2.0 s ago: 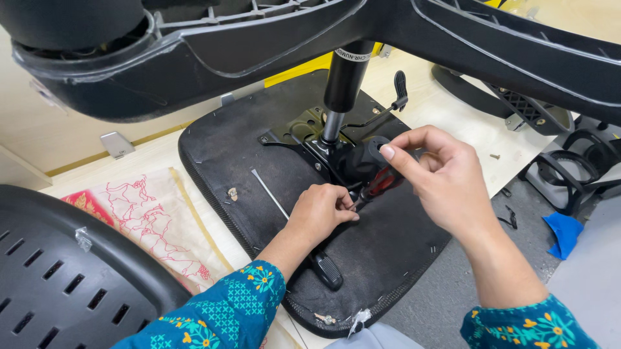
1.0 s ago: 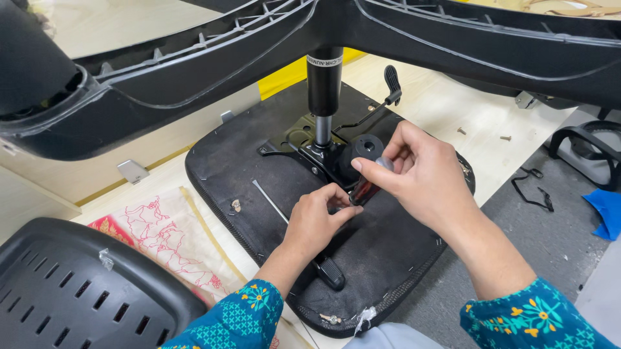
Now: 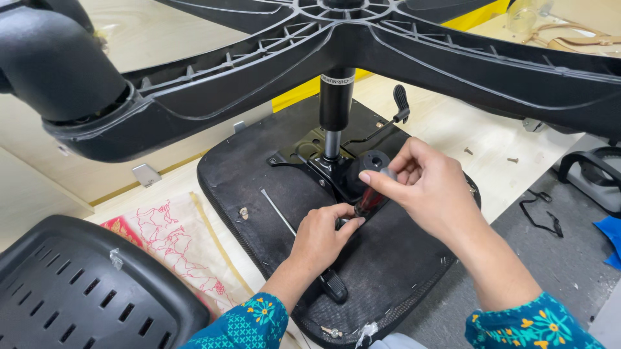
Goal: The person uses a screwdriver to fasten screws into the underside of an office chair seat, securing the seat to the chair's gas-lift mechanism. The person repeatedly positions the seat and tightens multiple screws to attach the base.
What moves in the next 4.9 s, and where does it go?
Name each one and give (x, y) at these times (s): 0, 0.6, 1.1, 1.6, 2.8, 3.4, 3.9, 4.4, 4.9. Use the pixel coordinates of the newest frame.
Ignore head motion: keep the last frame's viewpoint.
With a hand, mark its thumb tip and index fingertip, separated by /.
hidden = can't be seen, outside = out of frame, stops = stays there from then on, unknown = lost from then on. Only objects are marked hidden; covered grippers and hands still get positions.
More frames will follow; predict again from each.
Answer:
left hand: (360, 220)/(357, 216) (360, 221)/(352, 215) (361, 221)/(356, 217) (357, 222)/(355, 215) (311, 211)/(311, 205) (309, 211)/(312, 209) (312, 211)/(310, 210) (314, 213)/(312, 212) (328, 223)/(309, 214)
right hand: (369, 177)/(395, 171) (366, 176)/(382, 172) (372, 179)/(391, 173) (367, 179)/(382, 160) (382, 169)/(387, 165) (373, 182)/(399, 183) (376, 177)/(361, 160) (361, 175)/(375, 170) (366, 168)/(388, 169)

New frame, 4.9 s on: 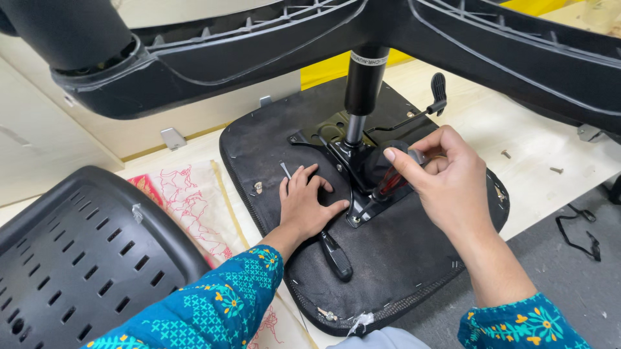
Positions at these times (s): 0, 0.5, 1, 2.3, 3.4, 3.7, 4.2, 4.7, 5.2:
red and black handled screwdriver: (392, 179) (415, 199) (419, 219) (524, 177) (490, 146) (489, 145) (499, 145) (488, 153) (445, 180)
small silver screw: hidden hidden hidden hidden hidden hidden hidden (465, 167) (404, 191)
left hand: (345, 206)/(328, 195) (349, 201)/(329, 184) (353, 208)/(326, 183) (357, 200)/(313, 183) (356, 209)/(303, 184) (355, 211)/(299, 191) (358, 209)/(302, 190) (362, 217)/(312, 197) (399, 191)/(381, 186)
right hand: (393, 154)/(416, 159) (409, 188)/(412, 183) (438, 240)/(436, 227) (509, 172)/(506, 178) (471, 156)/(482, 160) (469, 154)/(483, 160) (478, 151)/(483, 155) (464, 157)/(468, 158) (414, 188)/(431, 188)

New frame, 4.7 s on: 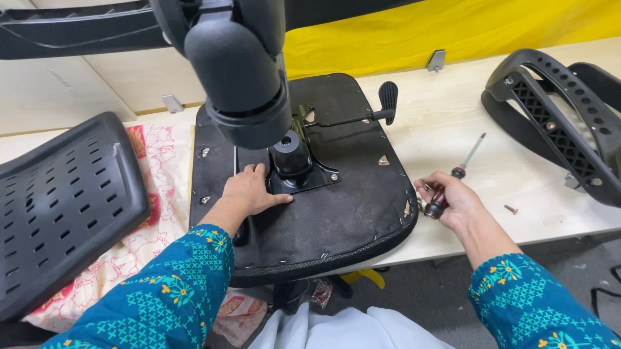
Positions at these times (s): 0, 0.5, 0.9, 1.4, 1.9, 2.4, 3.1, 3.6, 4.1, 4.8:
red and black handled screwdriver: (453, 179) (355, 183) (300, 171) (313, 134) (309, 135) (312, 131) (316, 134) (316, 132) (320, 130) (315, 128)
small silver screw: (425, 187) (313, 184) (264, 176) (258, 131) (261, 130) (254, 124) hidden hidden hidden hidden
left hand: (291, 200)/(259, 172) (300, 179)/(300, 173) (266, 175)/(273, 174) (260, 130)/(260, 129) (263, 131)/(264, 129) (257, 126)/(257, 125) (267, 113)/(267, 113) (275, 117)/(266, 114) (277, 114)/(273, 112) (279, 112)/(273, 113)
right hand: (427, 176)/(431, 179) (327, 183)/(340, 187) (274, 179)/(282, 187) (291, 159)/(314, 149) (286, 151)/(308, 148) (290, 150)/(311, 147) (286, 155)/(310, 134) (287, 154)/(309, 133) (288, 152)/(310, 133) (290, 151)/(312, 144)

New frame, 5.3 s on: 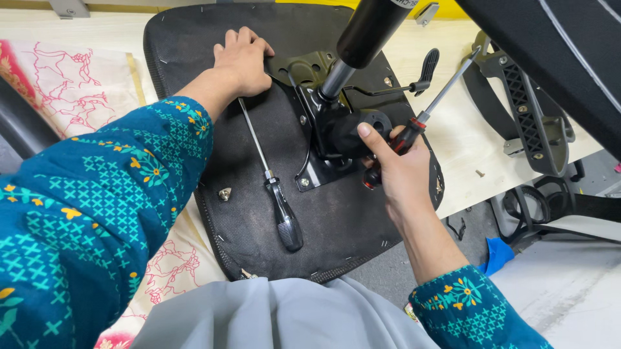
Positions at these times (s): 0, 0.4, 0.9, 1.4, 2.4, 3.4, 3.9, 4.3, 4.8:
red and black handled screwdriver: (410, 133) (410, 128) (411, 129) (408, 132) (304, 71) (281, 28) stops
left hand: (261, 82)/(269, 54) (257, 76)/(263, 54) (249, 77)/(253, 48) (248, 75)/(254, 56) (250, 79)/(254, 59) (253, 85)/(259, 65) stops
right hand: (365, 131)/(387, 144) (365, 129)/(386, 138) (367, 131)/(382, 131) (366, 134)/(378, 133) (302, 83)/(307, 52) (279, 26)/(283, 8) (274, 24)/(280, 4) (269, 14)/outside (272, 6)/outside

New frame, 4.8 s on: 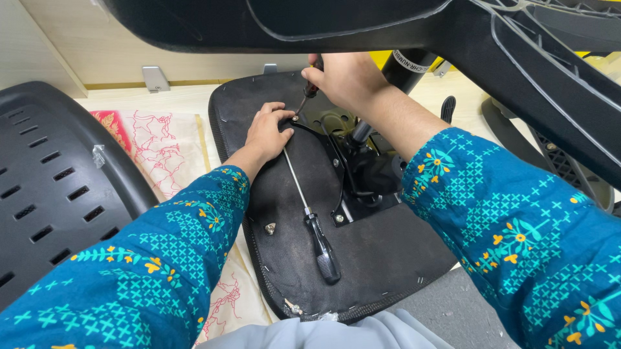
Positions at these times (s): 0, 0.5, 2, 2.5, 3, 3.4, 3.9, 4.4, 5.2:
red and black handled screwdriver: (311, 87) (308, 90) (313, 62) (317, 68) (319, 71) (320, 73) (313, 74) stops
left hand: (290, 133)/(293, 115) (291, 133)/(293, 115) (294, 182)/(279, 151) stops
right hand: (305, 72)/(316, 62) (297, 69)/(312, 61) (306, 34)/(311, 30) (323, 37)/(328, 33) (322, 35)/(327, 24) (320, 37)/(315, 39) (310, 49)/(312, 56) (306, 37)/(317, 44) (317, 50)/(328, 55)

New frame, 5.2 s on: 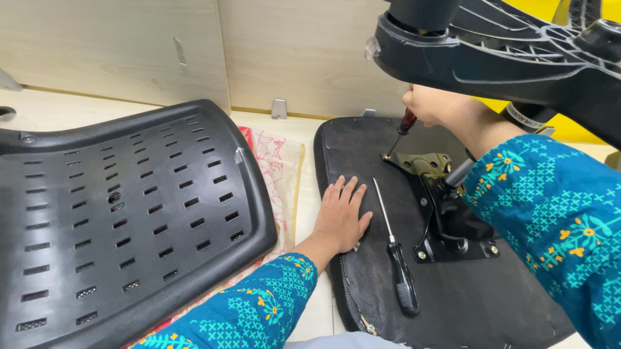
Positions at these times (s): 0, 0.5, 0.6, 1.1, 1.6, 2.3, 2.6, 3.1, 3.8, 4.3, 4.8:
red and black handled screwdriver: (407, 123) (405, 121) (410, 121) (411, 123) (413, 121) (415, 125) (413, 126) (409, 123) (410, 118) (397, 114) (406, 134)
right hand: (414, 101)/(422, 106) (427, 111)/(427, 106) (439, 120)/(432, 105) (418, 99)/(429, 100) (415, 102)/(416, 104) (416, 108)/(416, 106) (412, 104)/(420, 100) (412, 100)/(417, 102) (408, 90)/(411, 102) (399, 91)/(394, 94) (402, 128)/(414, 133)

